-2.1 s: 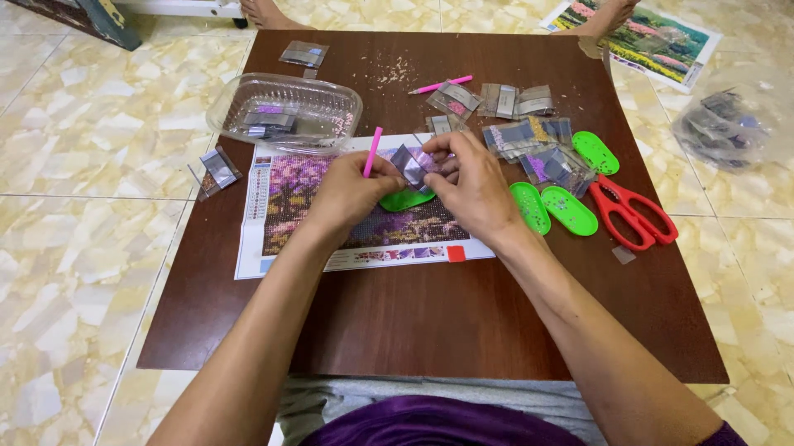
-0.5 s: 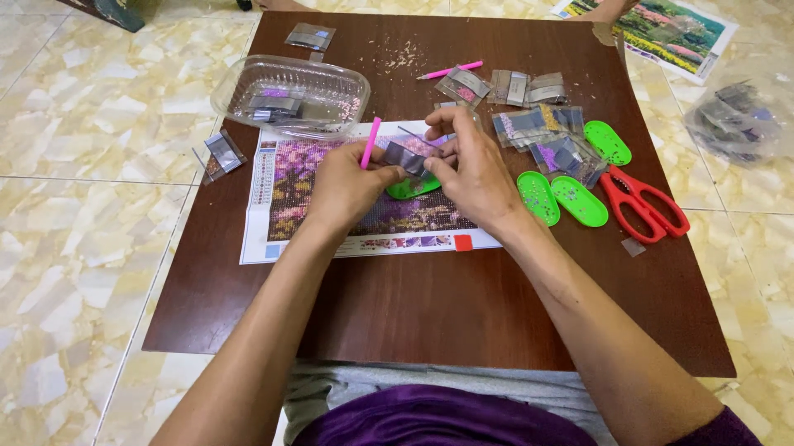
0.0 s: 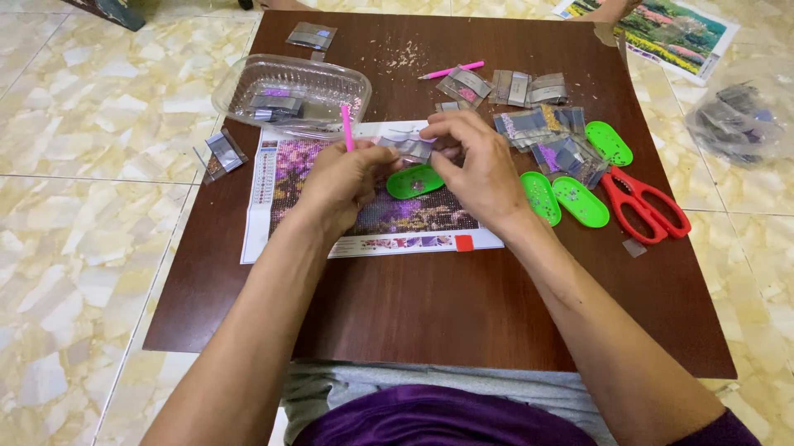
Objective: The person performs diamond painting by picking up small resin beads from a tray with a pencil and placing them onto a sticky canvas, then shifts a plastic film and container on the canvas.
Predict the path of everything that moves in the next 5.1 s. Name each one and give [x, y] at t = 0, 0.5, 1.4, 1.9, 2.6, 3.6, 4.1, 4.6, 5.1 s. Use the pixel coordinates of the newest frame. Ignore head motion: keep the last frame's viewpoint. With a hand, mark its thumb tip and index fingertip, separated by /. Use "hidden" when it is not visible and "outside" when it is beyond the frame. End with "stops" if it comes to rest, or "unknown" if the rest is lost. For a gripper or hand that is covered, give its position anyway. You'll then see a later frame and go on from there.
pink applicator pen: [347, 129] [353, 103] [289, 96] [241, 186] [259, 207] [199, 145] [320, 185] [332, 187] [312, 185]
green oval bead tray: [414, 182] [414, 182] [413, 180] [405, 181] [377, 190] stops
small clear bead packet: [407, 142] [412, 123] [319, 111] [269, 105] stops
left hand: [402, 153]/[388, 151] [384, 131]/[384, 124] [302, 111]/[293, 107] [257, 202]/[252, 202] [277, 223]/[262, 218] [214, 135]/[249, 149] [343, 170]/[344, 185] [350, 176]/[352, 190] [333, 170]/[339, 189]
right hand: [437, 156]/[424, 136] [441, 125]/[430, 114] [417, 195]/[399, 151] [408, 199]/[396, 147] [379, 206]/[369, 152] [381, 210]/[375, 158] stops

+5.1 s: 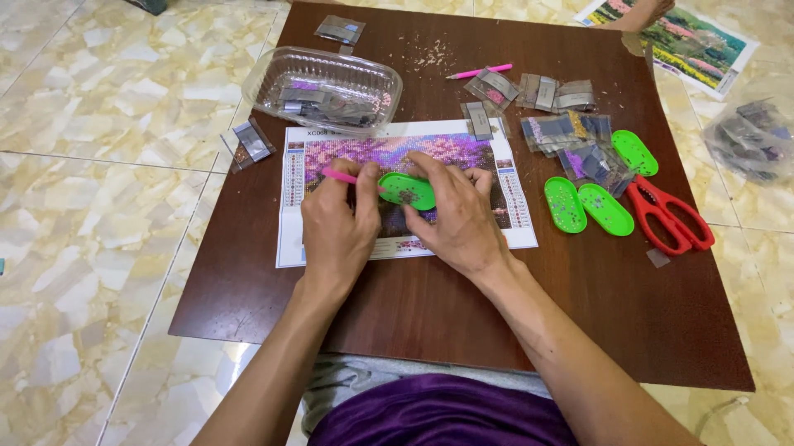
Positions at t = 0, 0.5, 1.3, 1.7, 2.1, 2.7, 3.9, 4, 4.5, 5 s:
pink applicator pen: [347, 178] [342, 173] [356, 174] [341, 176] [365, 181] [367, 181] [356, 175] stops
left hand: [370, 164]/[373, 184] [354, 163]/[363, 182] [369, 168]/[370, 189] [358, 161]/[368, 178] [389, 170]/[388, 185] [392, 173]/[389, 186] [374, 166]/[377, 182] stops

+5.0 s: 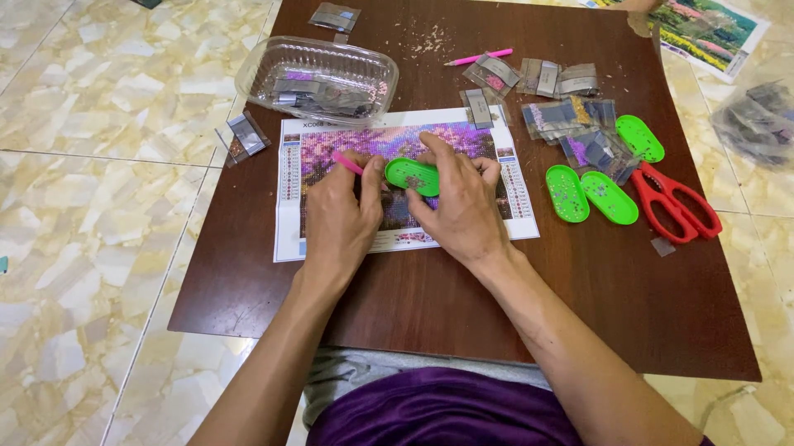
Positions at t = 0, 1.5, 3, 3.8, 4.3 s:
left hand: [373, 156]/[378, 173] [391, 168]/[386, 181] [369, 158]/[374, 177] stops

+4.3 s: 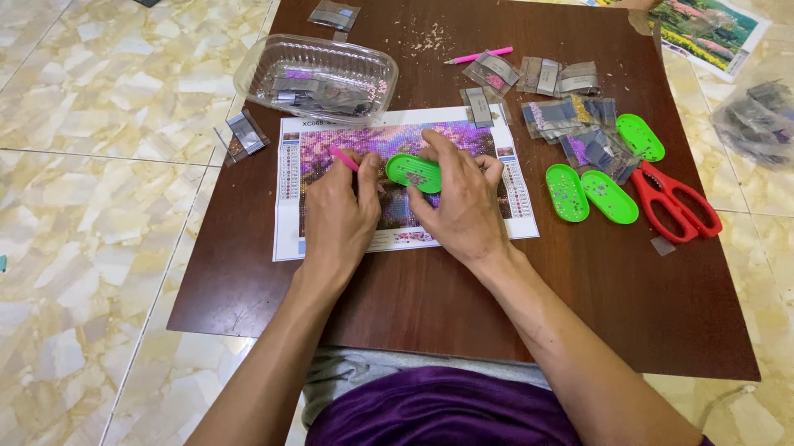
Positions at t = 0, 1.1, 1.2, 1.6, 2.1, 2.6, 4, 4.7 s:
pink applicator pen: [350, 162] [403, 221] [407, 220] [406, 227] [391, 211] [353, 165] [361, 165] [251, 182]
left hand: [368, 155]/[375, 175] [419, 205]/[416, 199] [416, 209]/[416, 199] [425, 207]/[421, 202] [410, 190]/[415, 180] [378, 161]/[377, 168] [381, 162]/[385, 169] [273, 171]/[284, 194]
right hand: [414, 192]/[424, 136] [413, 196]/[420, 136] [416, 198]/[420, 138] [431, 201]/[420, 135] [413, 197]/[418, 136] [406, 199]/[406, 136] stops

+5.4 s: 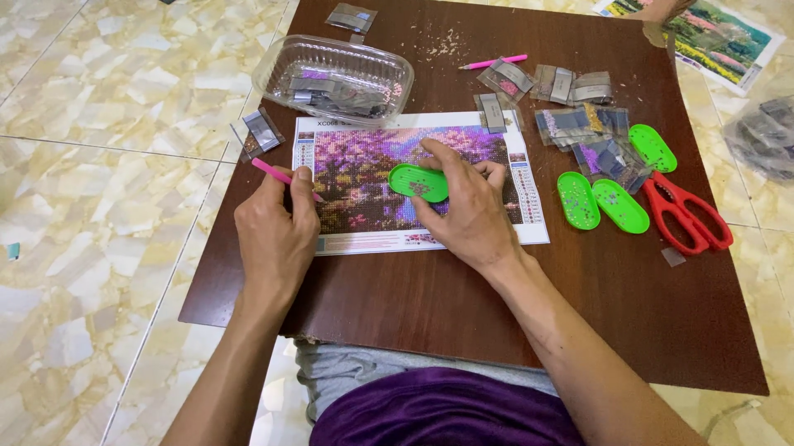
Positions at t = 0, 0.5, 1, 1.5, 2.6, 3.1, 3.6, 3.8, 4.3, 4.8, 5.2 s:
pink applicator pen: [283, 177] [297, 173] [277, 160] [356, 143] [358, 145] [402, 165] [407, 167] [405, 166] [406, 166] [402, 164] [369, 157]
green oval bead tray: [419, 183] [439, 165] [446, 159] [453, 174] [448, 179] [450, 181] [451, 183] [451, 180] [450, 183] [449, 183] [459, 171]
left hand: [301, 170]/[306, 192] [316, 173]/[311, 195] [307, 148]/[316, 169] [373, 138]/[384, 141] [380, 141]/[385, 139] [421, 168]/[420, 165] [427, 168]/[424, 165] [426, 165]/[423, 164] [422, 169]/[421, 168] [419, 164]/[418, 164] [381, 151]/[386, 154]
right hand: [417, 203]/[423, 142] [437, 183]/[451, 131] [440, 176]/[458, 129] [447, 194]/[456, 144] [443, 195]/[453, 144] [445, 199]/[451, 147] [445, 199]/[450, 146] [446, 197]/[452, 144] [446, 200]/[450, 146] [446, 200]/[450, 147] [454, 188]/[468, 135]

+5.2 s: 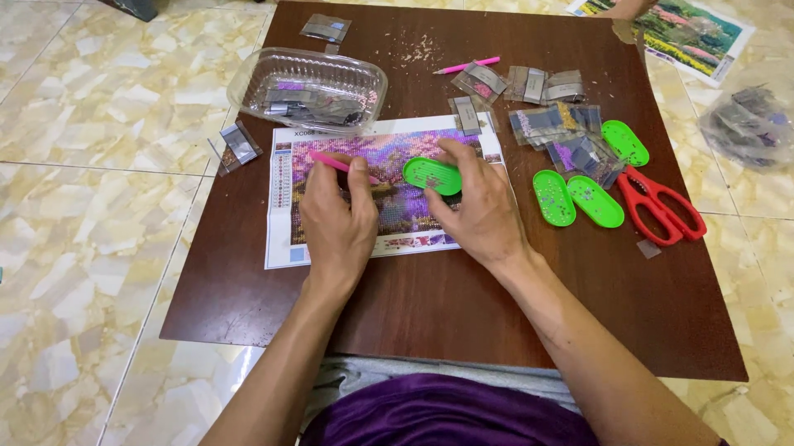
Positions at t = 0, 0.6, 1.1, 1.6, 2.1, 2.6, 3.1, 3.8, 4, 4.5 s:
pink applicator pen: [340, 166] [364, 168] [368, 168] [362, 166] [381, 176] stops
left hand: [350, 160]/[357, 163] [381, 167]/[382, 175] [382, 168]/[384, 177] [375, 164]/[378, 172] [400, 172]/[399, 174] stops
right hand: [428, 192]/[438, 140] [428, 194]/[440, 141] [431, 190]/[440, 139] [429, 191]/[440, 139] [423, 204]/[423, 145] stops

